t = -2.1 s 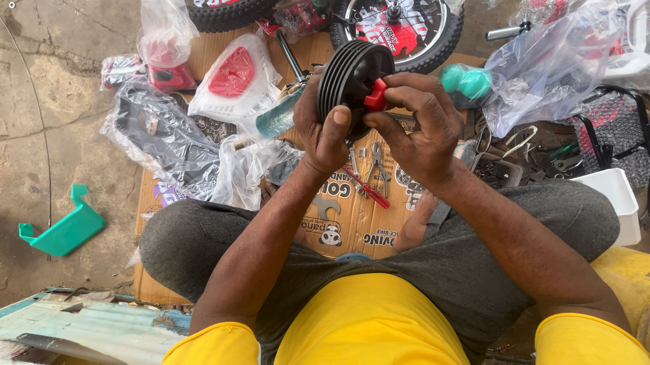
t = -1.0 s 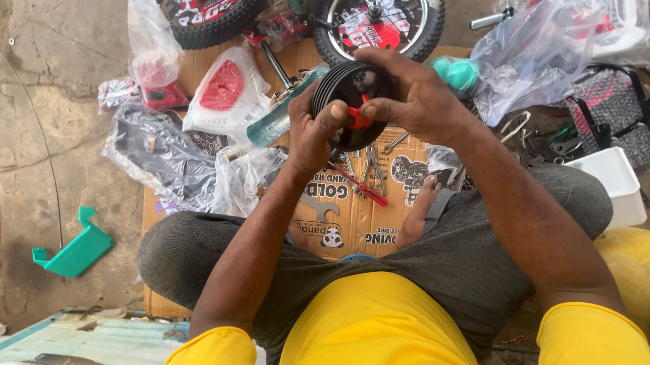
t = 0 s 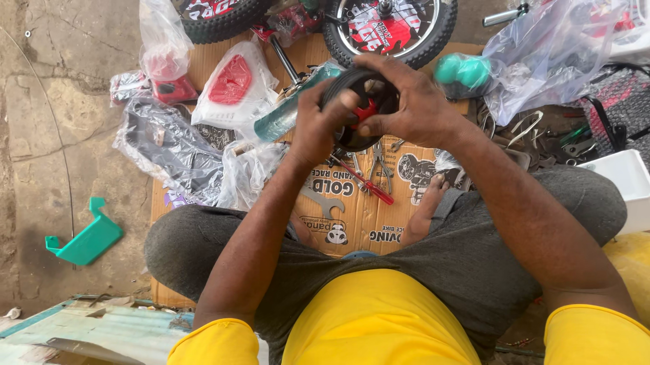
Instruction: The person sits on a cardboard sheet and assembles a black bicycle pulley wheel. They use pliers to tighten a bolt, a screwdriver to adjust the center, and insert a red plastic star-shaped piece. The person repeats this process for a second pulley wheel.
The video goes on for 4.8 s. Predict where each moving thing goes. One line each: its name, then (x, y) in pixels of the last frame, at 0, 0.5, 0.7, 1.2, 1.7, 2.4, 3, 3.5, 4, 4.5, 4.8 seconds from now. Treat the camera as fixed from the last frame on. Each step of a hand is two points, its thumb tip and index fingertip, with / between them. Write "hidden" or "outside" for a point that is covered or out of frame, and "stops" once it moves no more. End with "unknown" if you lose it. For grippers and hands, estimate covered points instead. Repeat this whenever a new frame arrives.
black plastic spoked wheel: (360, 108) (354, 116) (348, 112) (350, 105) (392, 112) (533, 111) (520, 142) stops
red star-shaped cap: (366, 112) (355, 127) (344, 115) (354, 109) (394, 106) (469, 129) (523, 144) stops
black plastic spoked wheel: hidden hidden hidden hidden hidden (331, 126) hidden hidden (318, 132) (331, 103) (356, 81)
black metal bracket with bolt: hidden hidden hidden hidden hidden hidden hidden (352, 82) (310, 98) (314, 83) (330, 97)
left hand: (350, 99)/(356, 95) (331, 98)/(352, 101) (303, 82)/(339, 83) (327, 71)/(353, 80) (377, 82)/(395, 107) (413, 113)/(397, 102) (369, 83)/(358, 80) (347, 116)/(329, 132) (302, 74)/(306, 75) (320, 96)/(316, 91) (328, 102)/(332, 99)
right hand: (362, 138)/(359, 64) (367, 119)/(349, 75) (358, 107)/(348, 72) (355, 145)/(349, 83) (378, 144)/(389, 76) (513, 125)/(545, 83) (342, 115)/(350, 93) (378, 68)/(380, 64) (310, 112)/(318, 105) (327, 99)/(332, 87) (392, 80)/(358, 67)

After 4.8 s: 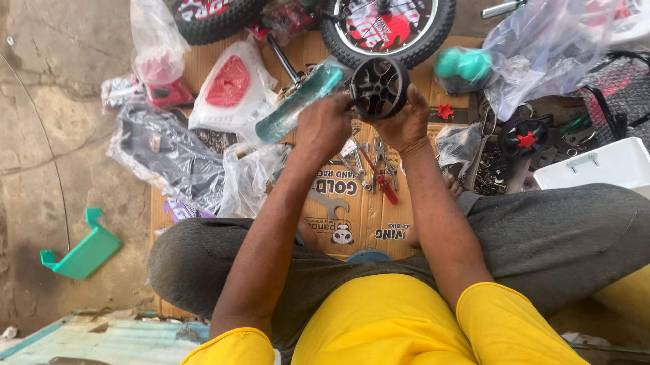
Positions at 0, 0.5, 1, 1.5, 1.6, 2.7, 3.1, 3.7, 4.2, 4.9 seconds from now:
black plastic spoked wheel: (379, 88) (386, 95) (371, 95) (361, 97) (376, 102) (382, 81) (389, 87) (385, 98) (382, 88) (376, 90)
black metal bracket with bolt: (347, 103) (356, 100) hidden hidden hidden (353, 142) (351, 148) (350, 157) (356, 148) (349, 146)
small metal washer: hidden hidden hidden hidden hidden hidden (397, 83) (386, 95) (379, 84) (373, 81)
left hand: (346, 109)/(349, 106) (359, 121)/(364, 118) (360, 111)/(360, 114) (361, 109)/(361, 97) (367, 119)/(368, 98) (376, 98)/(371, 85) (386, 111)/(377, 92) (375, 112)/(372, 99) (350, 90)/(368, 84) (348, 94)/(359, 89)
right hand: (411, 85)/(375, 73) (393, 122)/(389, 61) (392, 85)/(392, 92) (392, 166)/(392, 160) (389, 171)/(391, 162) (410, 109)/(411, 103) (401, 79)/(402, 74) (417, 82)/(415, 78) (396, 156)/(398, 145) (404, 146)/(404, 141)

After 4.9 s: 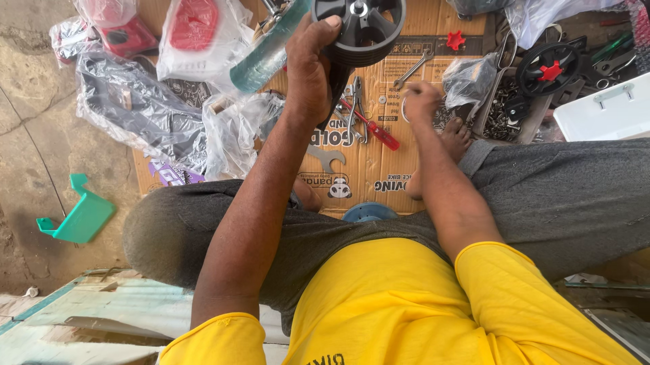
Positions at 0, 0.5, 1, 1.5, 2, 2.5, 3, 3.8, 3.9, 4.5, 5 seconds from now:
black plastic spoked wheel: (359, 20) (371, 27) (382, 22) (406, 23) (388, 32) (386, 33) (388, 15) (380, 18) (383, 18) (391, 30) (386, 15)
black metal bracket with bolt: (334, 93) (343, 92) (344, 82) hidden hidden hidden hidden hidden hidden (301, 93) (326, 87)
small metal washer: (359, 8) (371, 21) (380, 18) hidden hidden hidden hidden hidden hidden hidden hidden
small metal nut: hidden hidden hidden (437, 1) (404, 31) (402, 19) (401, 6) hidden hidden hidden (390, 16)
left hand: (328, 27)/(342, 20) (331, 29)/(355, 9) (339, 15)/(362, 2) (403, 28)/outside (390, 23)/(373, 18) (388, 19)/(373, 21) outside (386, 7)/outside (390, 16)/outside (381, 23)/outside (362, 37)/outside
right hand: (402, 87)/(403, 81) (392, 93)/(402, 92) outside outside (406, 25)/(406, 18) (405, 19)/(405, 15) (409, 5)/outside (405, 1)/(409, 0) outside (405, 15)/(399, 5) outside

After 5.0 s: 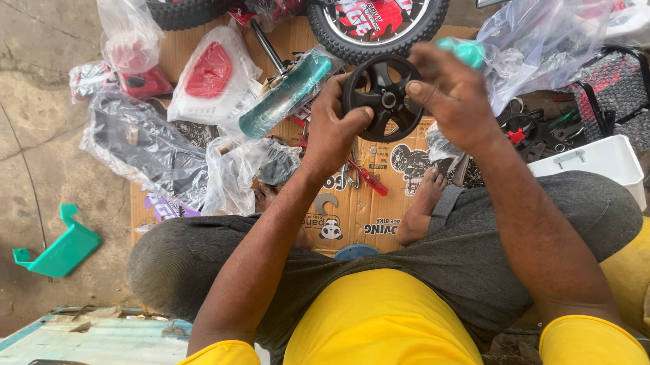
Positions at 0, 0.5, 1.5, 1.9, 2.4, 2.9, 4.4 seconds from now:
black plastic spoked wheel: (385, 98) (388, 104) (374, 99) (346, 82) (321, 59) (310, 53) (348, 99)
black metal bracket with bolt: (334, 149) (356, 145) hidden hidden hidden hidden (346, 138)
red-handled screwdriver: (362, 173) (362, 173) (362, 173) (351, 167) (394, 149) (413, 141) (429, 105)
small metal nut: (388, 99) (390, 107) (375, 103) (346, 82) (323, 62) (314, 57) (352, 102)
left hand: (365, 113)/(360, 80) (377, 114)/(371, 80) (361, 109)/(358, 86) (331, 95)/(326, 71) (310, 73)/(300, 61) (302, 70)/(293, 48) (343, 101)/(332, 81)
right hand: (410, 86)/(406, 62) (415, 83)/(410, 63) (426, 58)/(420, 52) (351, 169)/(357, 161) (399, 154)/(399, 149) (410, 138)/(401, 121) (393, 95)/(398, 79)

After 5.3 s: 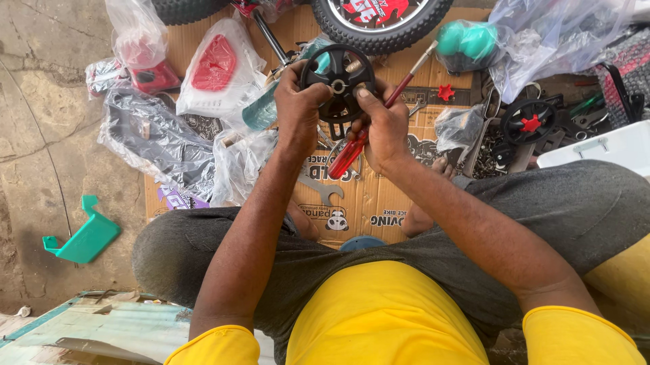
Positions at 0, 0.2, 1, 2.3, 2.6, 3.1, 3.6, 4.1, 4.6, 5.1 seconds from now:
black plastic spoked wheel: (337, 83) (336, 83) (327, 85) (328, 85) (333, 86) (331, 85) (300, 61) (327, 100) (328, 92) (337, 104)
black metal bracket with bolt: (337, 124) (337, 127) (324, 131) (327, 128) (333, 129) (325, 127) (332, 125) (337, 123) (333, 118) (339, 129)
red-handled screwdriver: (381, 112) (383, 101) (378, 97) (425, 85) (392, 95) (410, 87) (383, 107) (350, 135) (348, 144) (342, 157)
small metal nut: (337, 86) (336, 85) (327, 87) (329, 88) (334, 90) (333, 90) (332, 92) (331, 93) (331, 94) (341, 106)
left hand: (325, 92)/(314, 63) (327, 94)/(315, 62) (316, 84)/(306, 61) (317, 88)/(304, 63) (322, 92)/(311, 66) (323, 92)/(309, 65) (297, 71)/(273, 51) (320, 92)/(311, 89) (324, 89)/(316, 83) (334, 103)/(322, 96)
right hand: (361, 91)/(362, 77) (362, 87)/(360, 75) (353, 87)/(353, 67) (395, 91)/(401, 72) (360, 97)/(359, 67) (382, 92)/(389, 91) (377, 89)/(368, 78) (345, 126)/(340, 114) (342, 135)/(340, 128) (337, 142)/(335, 140)

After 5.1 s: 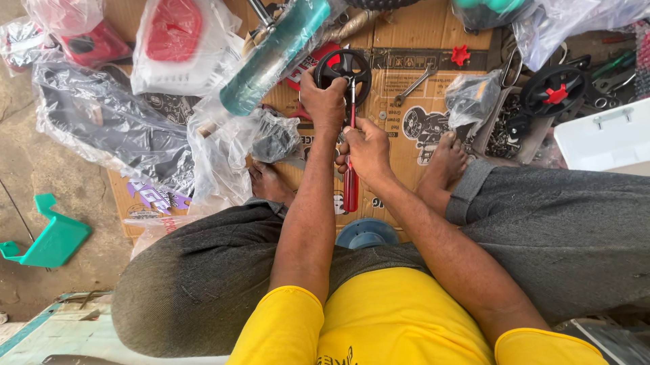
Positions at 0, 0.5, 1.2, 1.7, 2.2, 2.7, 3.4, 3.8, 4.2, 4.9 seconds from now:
black plastic spoked wheel: (342, 78) (344, 89) (344, 90) (346, 100) (350, 108) (352, 114) (360, 111) stops
black metal bracket with bolt: (345, 109) (347, 122) (345, 125) hidden hidden hidden hidden hidden hidden hidden
red-handled screwdriver: (351, 145) (357, 153) (365, 158) (375, 162) (373, 174) (385, 172) (430, 139) (445, 133) (442, 130) (445, 119)
left hand: (339, 78)/(323, 68) (340, 88)/(328, 80) (339, 91)/(327, 80) (343, 105)/(327, 94) (350, 115)/(332, 107) (351, 117)/(334, 108) (357, 117)/(346, 94) (357, 117)/(344, 94) (359, 120)/(345, 102) (358, 121)/(345, 103)
right hand: (346, 129)/(342, 124) (350, 136)/(342, 131) (358, 143)/(352, 143) (369, 143)/(364, 151) (367, 155)/(360, 160) (377, 159)/(369, 152) (411, 138)/(410, 131) (423, 134)/(420, 125) (418, 135)/(419, 126) (419, 133)/(427, 127)

